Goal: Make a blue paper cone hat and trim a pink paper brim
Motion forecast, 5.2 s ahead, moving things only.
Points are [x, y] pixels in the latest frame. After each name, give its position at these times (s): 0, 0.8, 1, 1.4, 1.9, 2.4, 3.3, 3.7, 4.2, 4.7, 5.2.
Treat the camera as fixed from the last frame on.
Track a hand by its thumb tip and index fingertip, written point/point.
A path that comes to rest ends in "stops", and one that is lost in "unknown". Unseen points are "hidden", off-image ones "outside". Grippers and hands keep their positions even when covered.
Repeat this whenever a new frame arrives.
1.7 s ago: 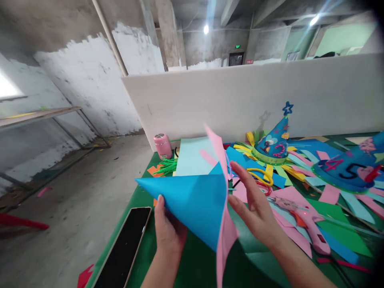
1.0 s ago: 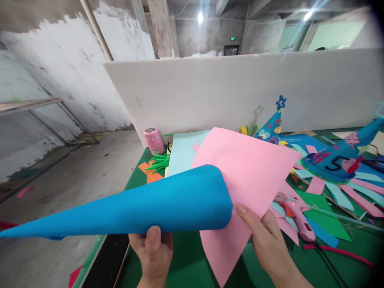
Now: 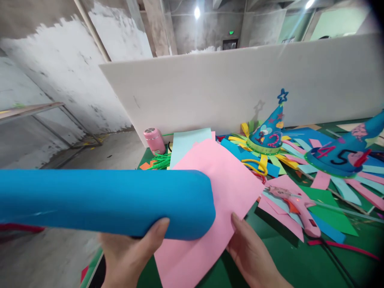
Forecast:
blue paper cone: [126, 202] [185, 203] [186, 201] [188, 195] [190, 196] [190, 195] [188, 198] [190, 193] [188, 191] [188, 188] [188, 188]
large pink paper sheet: [217, 204] [210, 231] [208, 229] [209, 226] [212, 223] stops
left hand: [160, 213]/[142, 195] [194, 224]/[181, 186] [198, 231]/[169, 188] [201, 234]/[169, 197] [200, 232]/[171, 196] [198, 230]/[172, 195] [197, 227]/[172, 195] [197, 226]/[174, 191] [203, 212]/[171, 183] [198, 197]/[184, 184] [199, 196]/[185, 183]
right hand: [234, 211]/[226, 208] [221, 236]/[217, 233] [220, 238]/[216, 233] [217, 237]/[215, 232] [215, 239]/[213, 236] [215, 242]/[212, 240] [222, 253]/[207, 236] [219, 253]/[208, 237] stops

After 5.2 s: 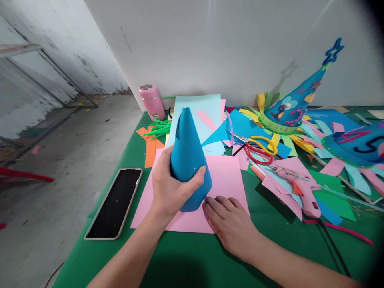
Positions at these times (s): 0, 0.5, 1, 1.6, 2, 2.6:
blue paper cone: [188, 157] [183, 154] [183, 160] [205, 163] [199, 163] [162, 160]
large pink paper sheet: [211, 193] [199, 205] [198, 206] [210, 207] [208, 206] [214, 204]
left hand: [201, 167]/[185, 150] [191, 155]/[183, 135] [193, 167]/[183, 144] [216, 174]/[197, 148] [211, 183]/[177, 150] [181, 170]/[150, 148]
right hand: [211, 218]/[203, 205] [211, 210]/[202, 200] [205, 199]/[208, 170] [226, 205]/[226, 181] [218, 224]/[209, 208] [246, 207]/[268, 181]

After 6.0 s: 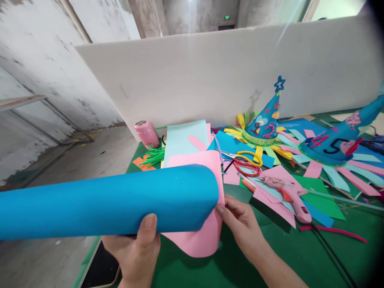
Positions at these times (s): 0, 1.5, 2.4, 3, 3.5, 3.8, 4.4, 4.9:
blue paper cone: [126, 203] [121, 185] [155, 143] [139, 144] [153, 145] [130, 178] [123, 180] [123, 180]
large pink paper sheet: [205, 222] [210, 222] [216, 204] [222, 190] [222, 191] [211, 210] stops
left hand: [156, 205]/[128, 191] [171, 198]/[130, 181] [215, 193]/[148, 182] [214, 192]/[150, 187] [211, 194]/[148, 186] [185, 185]/[142, 172] [180, 180]/[138, 173] [181, 180]/[138, 174]
right hand: [217, 204]/[212, 216] [217, 207]/[210, 200] [218, 204]/[212, 195] [215, 203]/[211, 199] [214, 203]/[209, 198] [216, 204]/[211, 198] [215, 203]/[208, 195] [214, 204]/[208, 196]

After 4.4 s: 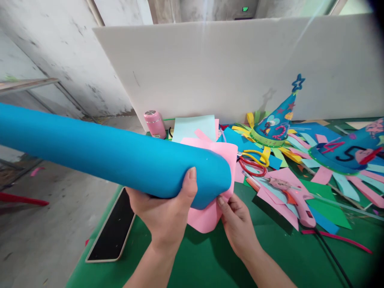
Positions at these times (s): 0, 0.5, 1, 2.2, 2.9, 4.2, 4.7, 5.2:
blue paper cone: [137, 162] [137, 161] [138, 161] [157, 152] [152, 148] [150, 141] stops
large pink paper sheet: [213, 204] [213, 205] [214, 206] [224, 207] [218, 206] stops
left hand: [192, 168]/[150, 157] [192, 168]/[150, 158] [189, 168]/[146, 156] [203, 162]/[160, 145] [204, 162]/[160, 146] [203, 160]/[161, 140] [203, 159]/[160, 137] [200, 158]/[163, 139]
right hand: [220, 196]/[213, 188] [219, 196]/[213, 189] [218, 195]/[214, 189] [229, 200]/[222, 192] [223, 197]/[218, 193] [219, 200]/[214, 193] [218, 199]/[214, 192] [219, 200]/[220, 203]

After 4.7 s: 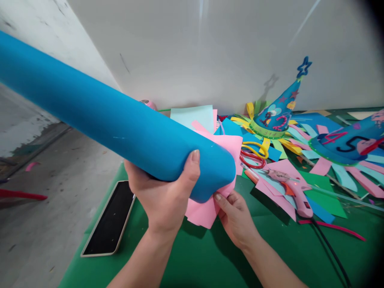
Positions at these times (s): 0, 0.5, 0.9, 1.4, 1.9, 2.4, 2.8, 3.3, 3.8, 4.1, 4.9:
blue paper cone: [135, 131] [136, 132] [133, 131] [135, 130] [138, 133] [141, 128] [146, 123] [160, 143] [104, 145] [172, 163] [173, 155]
large pink paper sheet: [212, 198] [213, 199] [212, 201] [214, 200] [214, 201] [213, 203] [212, 204] [205, 213] [189, 216] [200, 212] [190, 211]
left hand: [198, 151]/[147, 126] [194, 150]/[151, 128] [195, 147]/[142, 119] [199, 149]/[149, 126] [199, 151]/[144, 120] [195, 147]/[153, 126] [202, 150]/[160, 129] [192, 158]/[156, 138] [132, 142]/[95, 126] [191, 166]/[159, 154] [191, 165]/[162, 153]
right hand: [215, 193]/[211, 186] [216, 195]/[217, 197] [217, 194]/[211, 187] [216, 195]/[212, 191] [216, 195]/[213, 199] [216, 198]/[212, 196] [214, 199]/[211, 191] [224, 213]/[208, 204] [223, 208]/[220, 206] [243, 210]/[251, 196] [206, 207]/[208, 205]

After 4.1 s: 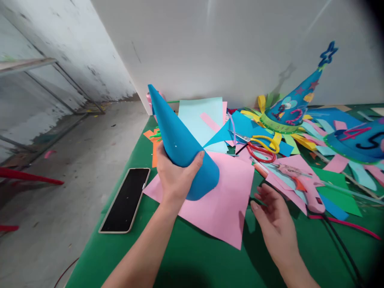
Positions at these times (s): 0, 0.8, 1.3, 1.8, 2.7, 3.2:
blue paper cone: [183, 150] [183, 143] [185, 142] [187, 143] [188, 148] [187, 148]
large pink paper sheet: [210, 198] [200, 197] stops
left hand: [201, 154]/[170, 141] [202, 153]/[173, 140] [203, 154]/[174, 143] [204, 157]/[176, 143] [206, 175]/[170, 151] [205, 174]/[170, 151]
right hand: [252, 200]/[260, 188] [215, 195]/[216, 193] [214, 196]/[214, 193] [211, 197]/[210, 199] stops

